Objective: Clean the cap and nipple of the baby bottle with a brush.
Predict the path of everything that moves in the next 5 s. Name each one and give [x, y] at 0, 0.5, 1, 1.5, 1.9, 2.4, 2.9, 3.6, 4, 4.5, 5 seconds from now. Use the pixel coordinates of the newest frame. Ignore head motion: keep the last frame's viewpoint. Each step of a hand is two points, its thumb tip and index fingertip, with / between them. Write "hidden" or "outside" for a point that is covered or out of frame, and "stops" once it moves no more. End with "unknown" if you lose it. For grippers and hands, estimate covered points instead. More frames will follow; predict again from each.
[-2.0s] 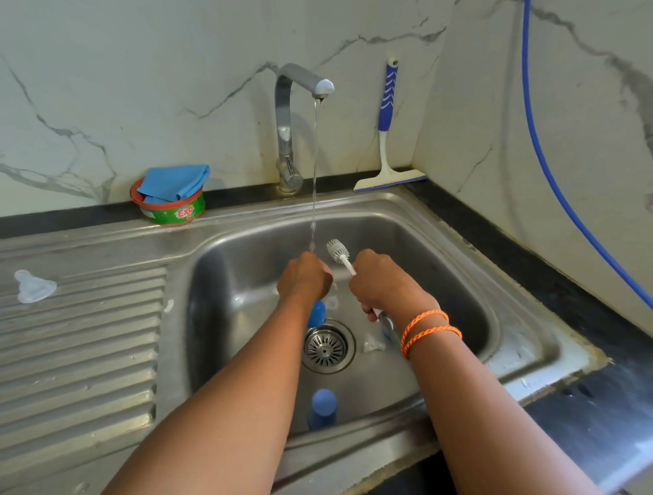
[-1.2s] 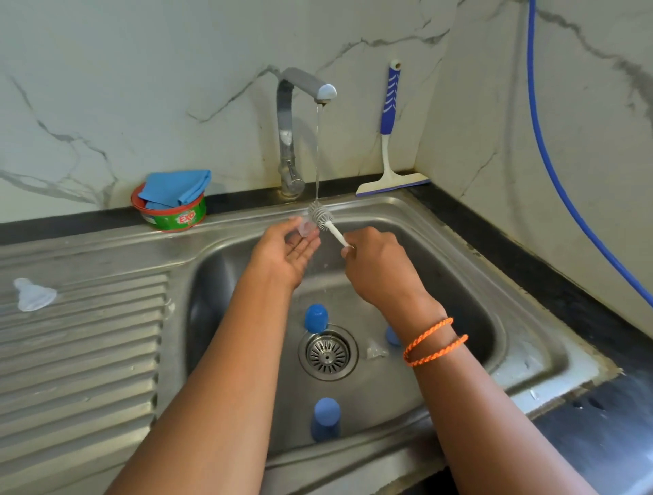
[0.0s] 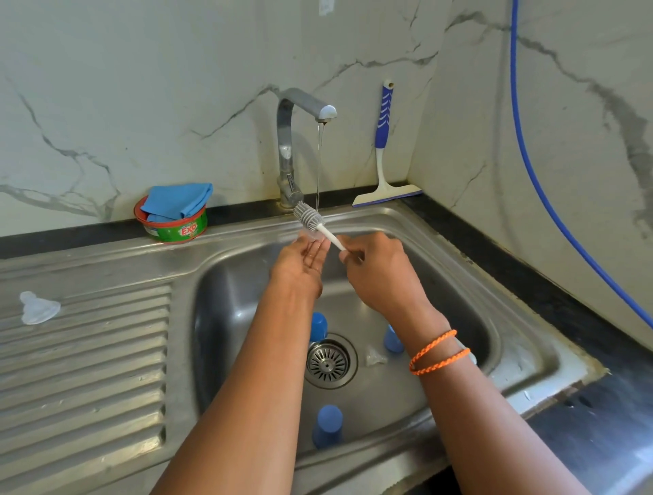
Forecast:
white and grey bottle brush: [332, 238] [332, 240] [331, 241] [333, 248] [332, 245] [337, 250] [344, 246] [343, 250] [330, 247] [325, 251] [325, 245]
clear silicone bottle nipple: [311, 233] [303, 231] [305, 233] [300, 235] [300, 234] [296, 234] [301, 234] [302, 238] [301, 224] [298, 213] [291, 221]
left hand: [314, 237]/[315, 236] [310, 236]/[308, 235] [312, 237]/[311, 234] [306, 240]/[303, 237] [306, 238]/[306, 235] [302, 240]/[302, 235] [307, 240]/[306, 236] [303, 228]/[299, 227] [296, 220]/[298, 222] [288, 209]/[306, 205] [283, 213]/[293, 213]
right hand: [348, 253]/[339, 262] [347, 254]/[336, 246] [345, 254]/[336, 244] [347, 258]/[340, 244] [347, 259]/[339, 241] [353, 261]/[344, 246] [359, 257]/[352, 243] [362, 251]/[356, 237] [345, 254]/[340, 245] [334, 265]/[312, 264] [340, 255]/[337, 258]

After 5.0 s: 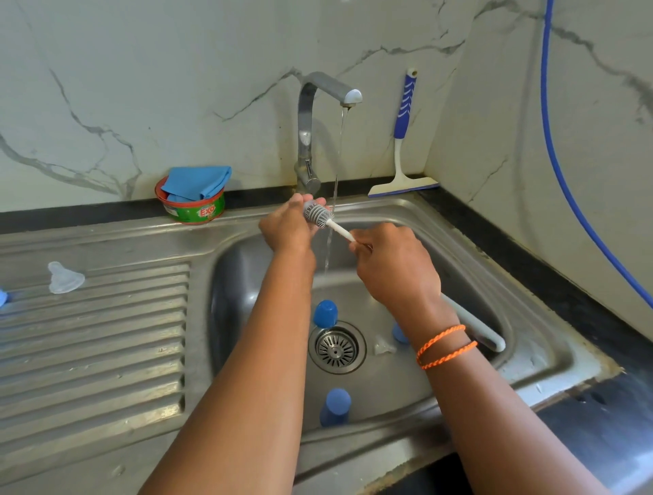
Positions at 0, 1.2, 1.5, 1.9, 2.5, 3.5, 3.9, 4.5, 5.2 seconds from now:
white and grey bottle brush: [342, 232] [247, 245] [142, 256] [105, 276] [262, 247] [376, 262] [382, 229] [372, 224] [369, 217]
clear silicone bottle nipple: [307, 207] [188, 210] [76, 254] [52, 329] stops
clear silicone bottle nipple: [384, 346] [384, 346] [384, 346] [384, 346] hidden [386, 345] [340, 227] [354, 242] [326, 230]
left hand: [300, 199]/[311, 199] [176, 203]/[191, 205] [62, 258]/[61, 252] [41, 332]/[37, 325] [216, 253]/[220, 259] [388, 346]/[384, 330] [344, 232]/[339, 220] [360, 246]/[341, 228] [329, 229]/[330, 230]
right hand: [356, 242]/[353, 245] [265, 258]/[253, 263] [156, 266]/[155, 278] [111, 285]/[111, 290] [292, 268]/[280, 279] [398, 263]/[393, 256] [396, 243]/[391, 246] [369, 240]/[364, 244] [377, 233]/[375, 254]

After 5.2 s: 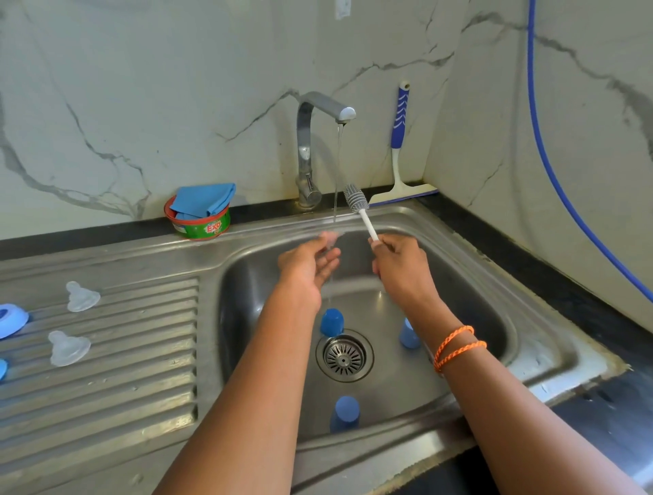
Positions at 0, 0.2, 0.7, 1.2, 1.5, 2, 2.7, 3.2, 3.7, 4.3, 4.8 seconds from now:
white and grey bottle brush: [369, 226] [348, 239] [353, 237] [359, 237] [362, 240] [363, 245] [348, 248] [356, 240] [353, 246] [361, 249] [347, 256]
clear silicone bottle nipple: [329, 240] [309, 232] [324, 242] [319, 238] [331, 240] [338, 238] [313, 226] [337, 234] [318, 233] [326, 235] [306, 236]
left hand: [330, 239]/[332, 240] [315, 231]/[315, 230] [330, 243]/[323, 244] [323, 240]/[319, 240] [333, 244]/[334, 240] [327, 239]/[330, 237] [318, 238]/[325, 236] [335, 238]/[343, 235] [320, 234]/[324, 231] [325, 240]/[323, 240] [302, 236]/[303, 234]
right hand: [377, 241]/[377, 262] [364, 255]/[354, 247] [373, 252]/[363, 249] [378, 250]/[368, 246] [382, 248]/[374, 243] [382, 254]/[369, 240] [365, 258]/[354, 245] [374, 252]/[356, 250] [372, 258]/[358, 246] [374, 260]/[364, 250] [366, 267]/[352, 259]

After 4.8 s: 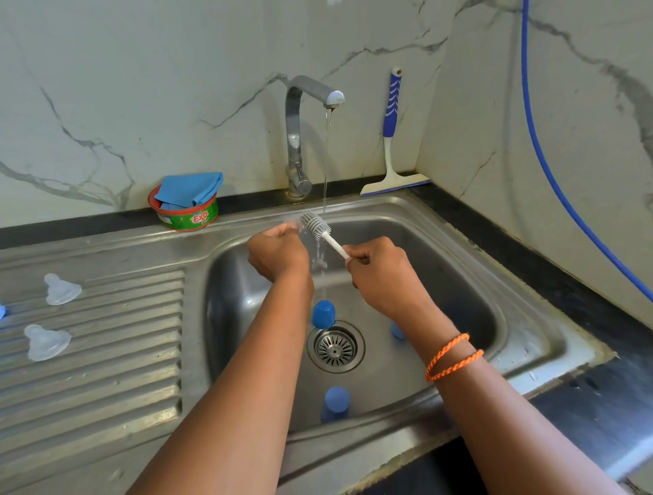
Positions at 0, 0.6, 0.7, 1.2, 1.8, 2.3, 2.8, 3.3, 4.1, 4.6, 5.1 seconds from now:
white and grey bottle brush: [337, 246] [359, 232] [359, 231] [346, 244] [360, 232] [355, 226] [352, 230] [354, 224] [364, 231] stops
clear silicone bottle nipple: [295, 226] [332, 231] [326, 228] [307, 220] [316, 213] [311, 216] [309, 214] [316, 219] [323, 213] [329, 214] [336, 219]
left hand: [292, 226]/[293, 224] [328, 234]/[337, 229] [325, 229]/[331, 227] [305, 217]/[303, 218] [312, 218]/[315, 211] [307, 219]/[323, 226] [304, 217]/[318, 232] [315, 222]/[326, 232] [315, 214]/[320, 212] [322, 220]/[324, 218] [329, 219]/[333, 219]
right hand: [356, 258]/[342, 250] [373, 241]/[367, 234] [375, 241]/[368, 238] [364, 255]/[351, 244] [377, 243]/[367, 229] [375, 239]/[362, 223] [373, 240]/[358, 225] [375, 237]/[361, 226] [381, 240]/[369, 228] stops

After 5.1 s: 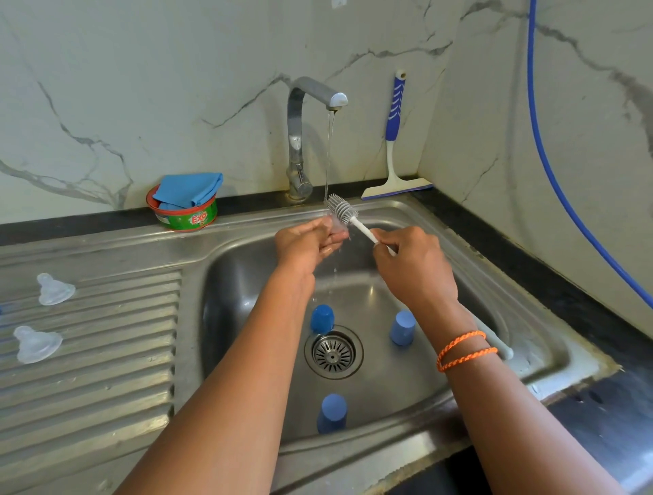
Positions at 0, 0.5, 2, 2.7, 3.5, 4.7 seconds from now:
white and grey bottle brush: [365, 231] [358, 230] [326, 243] [311, 252] [319, 239] [366, 240]
clear silicone bottle nipple: [337, 223] [329, 226] [285, 223] [281, 223] [289, 223] [318, 226]
left hand: [329, 223]/[333, 222] [323, 229]/[325, 226] [277, 213]/[294, 216] [271, 209]/[287, 214] [277, 214]/[289, 212] [313, 224]/[313, 218]
right hand: [382, 241]/[371, 229] [376, 241]/[363, 229] [348, 249]/[335, 232] [328, 262]/[319, 262] [350, 251]/[333, 242] [392, 248]/[378, 227]

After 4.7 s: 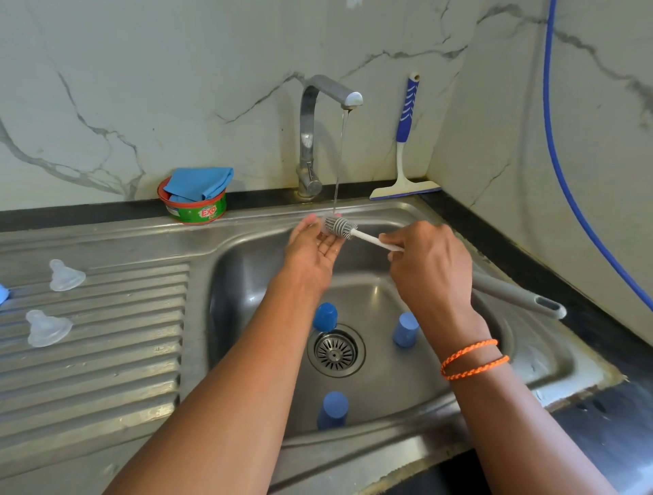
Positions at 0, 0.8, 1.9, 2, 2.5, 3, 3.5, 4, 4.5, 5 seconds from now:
white and grey bottle brush: [373, 240] [359, 254] [327, 252] [326, 251] [238, 238] [95, 275] [66, 297] [238, 248] [381, 242] [362, 243]
clear silicone bottle nipple: [325, 225] [324, 226] [311, 213] [309, 213] [191, 194] [40, 322] [19, 380] [15, 376] stops
light blue bottle cap: [334, 409] [334, 409] [334, 409] [334, 409] [334, 409] [334, 409] [334, 409] [334, 409] [334, 409] [342, 302]
left hand: [321, 222]/[321, 216] [318, 223]/[318, 221] [305, 202]/[316, 193] [307, 203]/[318, 195] [179, 180]/[180, 180] [26, 325]/[13, 314] [20, 390]/[10, 358] [211, 260]/[213, 263] [371, 371]/[345, 358] [336, 293]/[353, 287]
right hand: [399, 249]/[386, 228] [376, 265]/[371, 269] [344, 266]/[344, 280] [345, 262]/[351, 277] [256, 252]/[260, 264] [106, 284]/[118, 288] [77, 302]/[100, 297] [256, 266]/[257, 277] [389, 263]/[383, 248] [373, 258]/[368, 251]

